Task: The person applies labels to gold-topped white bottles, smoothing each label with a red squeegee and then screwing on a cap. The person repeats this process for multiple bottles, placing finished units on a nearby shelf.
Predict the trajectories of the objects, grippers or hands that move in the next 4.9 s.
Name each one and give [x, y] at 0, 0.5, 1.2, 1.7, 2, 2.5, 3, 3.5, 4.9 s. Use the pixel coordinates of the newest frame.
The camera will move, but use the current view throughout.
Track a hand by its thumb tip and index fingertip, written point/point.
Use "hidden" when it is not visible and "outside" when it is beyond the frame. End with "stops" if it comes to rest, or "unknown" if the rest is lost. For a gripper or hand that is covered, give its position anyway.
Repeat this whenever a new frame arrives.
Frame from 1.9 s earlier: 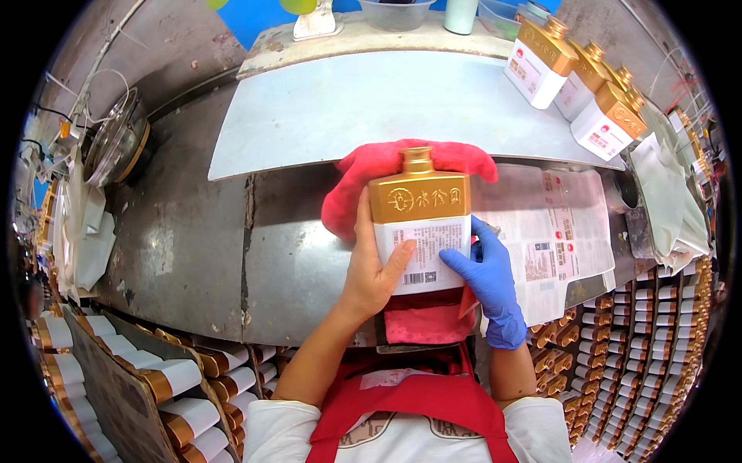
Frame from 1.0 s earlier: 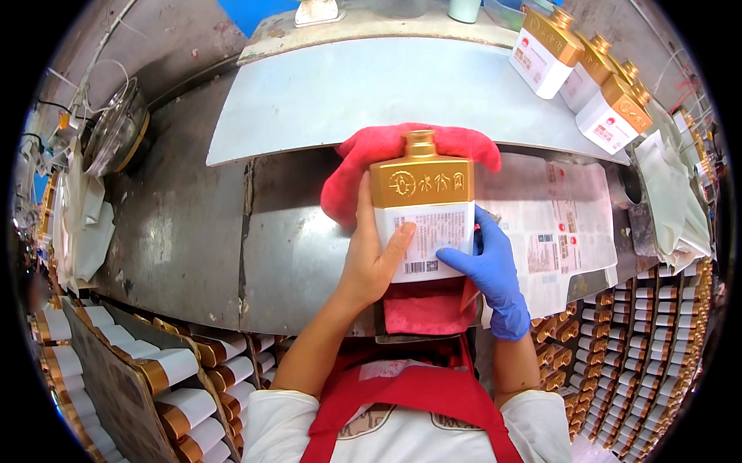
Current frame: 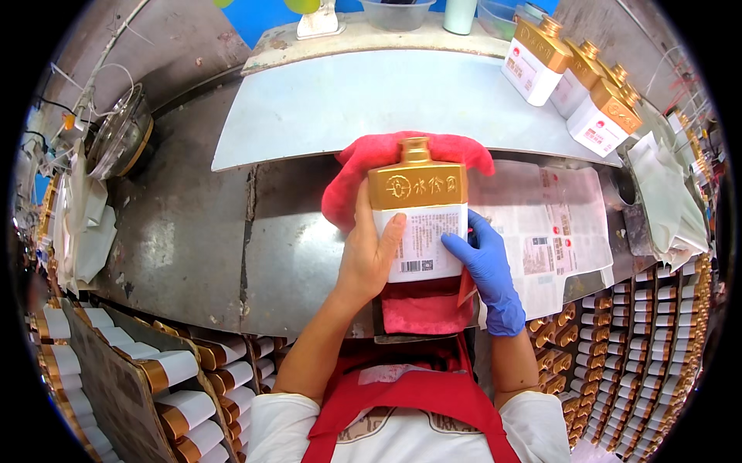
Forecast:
red squeegee: [465, 287] [488, 279] [463, 283] [463, 282] [470, 280] [470, 288] [469, 286] [472, 251] [400, 196]
left hand: [398, 217]/[369, 178] [353, 210]/[364, 193] [398, 224]/[366, 181] [403, 223]/[368, 179] [390, 227]/[359, 183] [396, 235]/[368, 184] [396, 234]/[366, 184] [395, 237]/[365, 188] [360, 254]/[358, 220]
right hand: [445, 235]/[450, 211] [477, 225]/[469, 212] [438, 232]/[455, 199] [439, 231]/[454, 199] [445, 235]/[458, 201] [444, 244]/[461, 205] [451, 230]/[456, 206] [466, 251]/[485, 216] [415, 228]/[406, 218]

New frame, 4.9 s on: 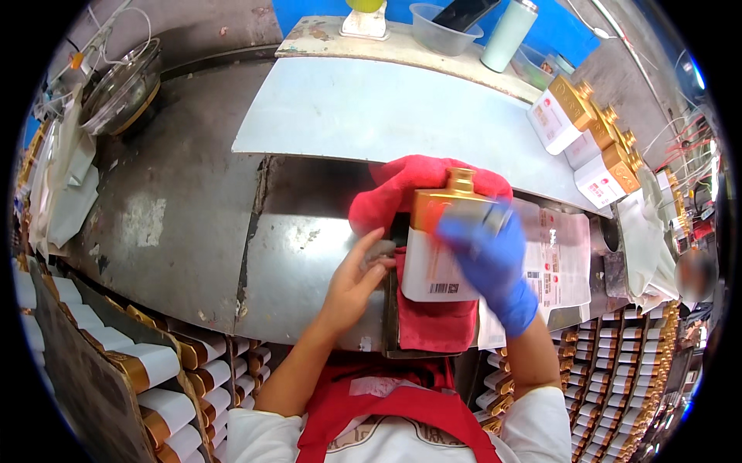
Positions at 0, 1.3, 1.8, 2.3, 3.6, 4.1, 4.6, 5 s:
gold-topped white bottle: [446, 237] [450, 238] [451, 235] [473, 251] [439, 244] [441, 241] [448, 241] [452, 240]
red squeegee: [438, 220] [456, 319] [502, 294] [492, 314] [556, 243] [558, 243] [548, 240] [547, 280]
left hand: [381, 268]/[380, 234] [425, 293]/[395, 234] [417, 299]/[387, 234] [431, 301]/[418, 231] [393, 298]/[365, 231] [391, 298]/[369, 230] [402, 296]/[378, 229] [417, 297]/[387, 227]
right hand: [445, 252]/[443, 242] [473, 319]/[470, 316] [506, 302]/[511, 280] [498, 266]/[514, 235] [540, 229]/[545, 212] [544, 223]/[551, 203] [544, 210]/[548, 201] [541, 248]/[540, 244]

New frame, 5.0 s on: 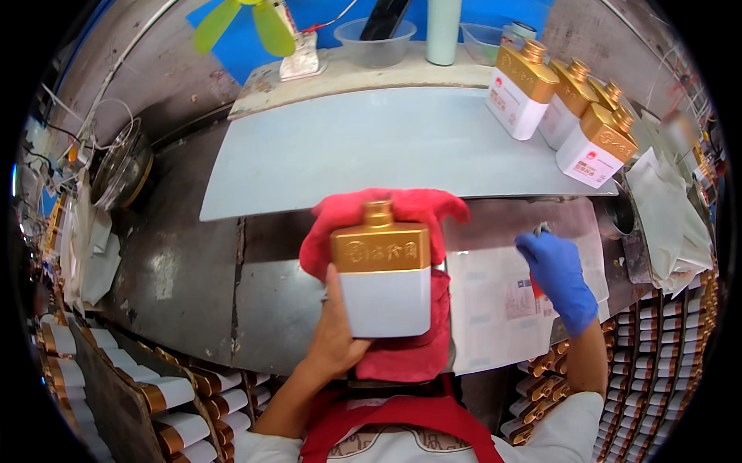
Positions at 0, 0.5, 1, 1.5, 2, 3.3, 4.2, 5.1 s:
red squeegee: [536, 286] [442, 342] [431, 337] [431, 349] [421, 350] [438, 353] [426, 353] [492, 307]
left hand: [378, 327]/[327, 268] [386, 346]/[335, 260] [369, 292]/[329, 246] [365, 288]/[327, 243] [363, 295]/[331, 247] [355, 297]/[333, 251] [352, 294]/[336, 247] [359, 320]/[331, 255]
right hand: [524, 251]/[522, 246] [395, 307]/[388, 286] [419, 312]/[441, 262] [418, 305]/[436, 265] [408, 306]/[433, 266] [434, 300]/[444, 271] [413, 304]/[435, 269] [518, 275]/[490, 268]

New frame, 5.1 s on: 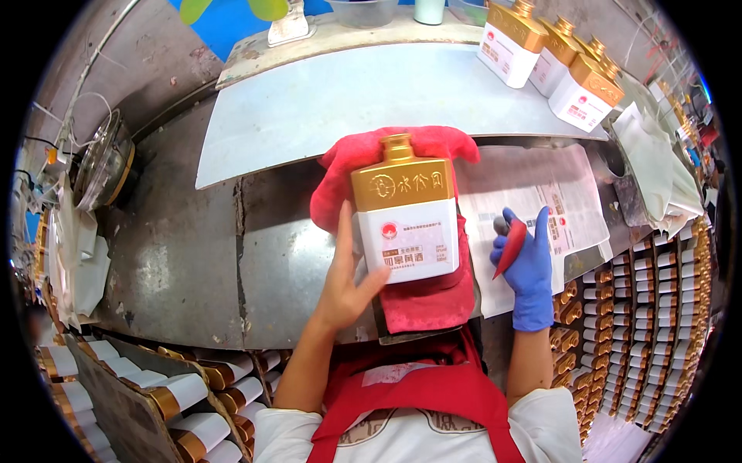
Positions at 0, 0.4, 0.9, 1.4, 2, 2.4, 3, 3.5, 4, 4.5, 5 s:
red squeegee: [510, 248] [466, 260] [456, 280] [454, 279] [471, 283] [458, 288] [457, 287] [506, 236] [442, 247] [438, 245] [436, 243]
left hand: [388, 266]/[349, 202] [405, 288]/[355, 210] [395, 236]/[353, 191] [394, 232]/[353, 190] [355, 257]/[343, 218] [387, 257]/[350, 211] [387, 257]/[351, 212] [395, 268]/[352, 213] [416, 287]/[360, 216] stops
right hand: [533, 213]/[504, 210] [473, 255]/[475, 231] [433, 238]/[458, 194] [433, 237]/[457, 195] [458, 242]/[468, 209] [438, 247]/[456, 209] [436, 247]/[455, 207] [518, 218]/[504, 206] [444, 265]/[459, 225] [439, 261]/[449, 225] [436, 256]/[446, 221]

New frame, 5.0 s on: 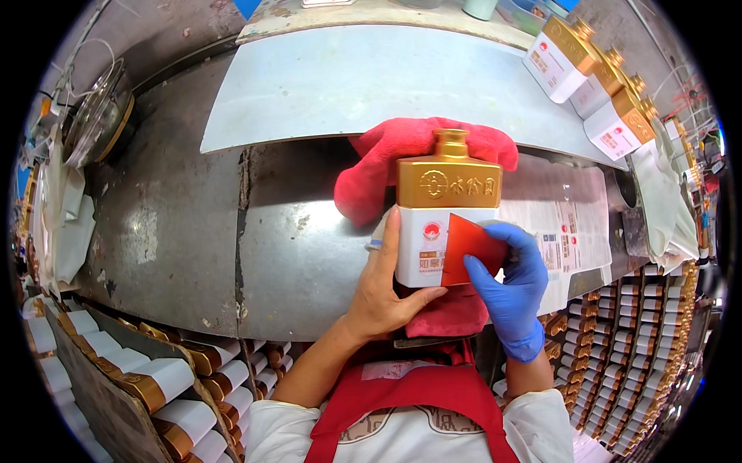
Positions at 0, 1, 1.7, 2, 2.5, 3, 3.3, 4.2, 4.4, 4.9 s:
red squeegee: [472, 250] [508, 238] [517, 239] [421, 277] [467, 299] [497, 256] [418, 315] [562, 314] [568, 299] [596, 278]
left hand: [439, 291]/[393, 210] [420, 281]/[394, 208] [418, 256]/[391, 205] [386, 254]/[372, 205] [422, 323]/[405, 264] [409, 327]/[400, 304] [393, 331]/[381, 313] [365, 287]/[359, 267] [364, 281]/[358, 265] [371, 271]/[369, 260]
right hand: [470, 263]/[487, 229] [506, 246]/[528, 211] [508, 245]/[530, 223] [440, 294]/[415, 294] [482, 317]/[475, 319] [508, 268]/[514, 259] [434, 322]/[426, 313] [575, 284]/[569, 286] [581, 272]/[584, 270] [603, 253]/[601, 251]

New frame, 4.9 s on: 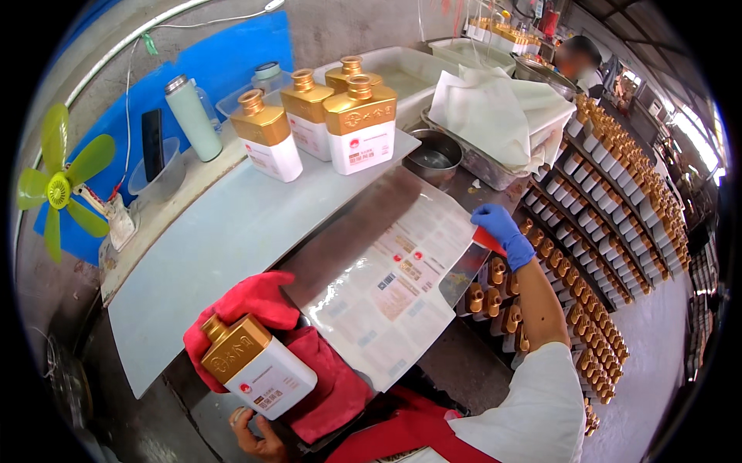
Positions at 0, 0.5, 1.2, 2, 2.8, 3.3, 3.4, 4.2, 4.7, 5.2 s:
red squeegee: [487, 241] [479, 277] [465, 281] [363, 344] [286, 342] [280, 344] stops
left hand: [257, 417]/[252, 411] [258, 415]/[251, 410] [274, 422]/[271, 419] [220, 400]/[212, 387] [213, 344]/[214, 345] [216, 340]/[216, 342] [215, 340]/[215, 341] [216, 340]/[212, 337] [213, 339]/[204, 321] [223, 339]/[216, 322]
right hand: [472, 218]/[471, 217] [453, 250]/[453, 262] [450, 256]/[453, 258] [308, 324]/[316, 319] [235, 325]/[244, 322] [230, 323]/[242, 316] [230, 323]/[242, 318] [231, 323]/[243, 318] [230, 325]/[243, 318] [235, 317]/[248, 312]

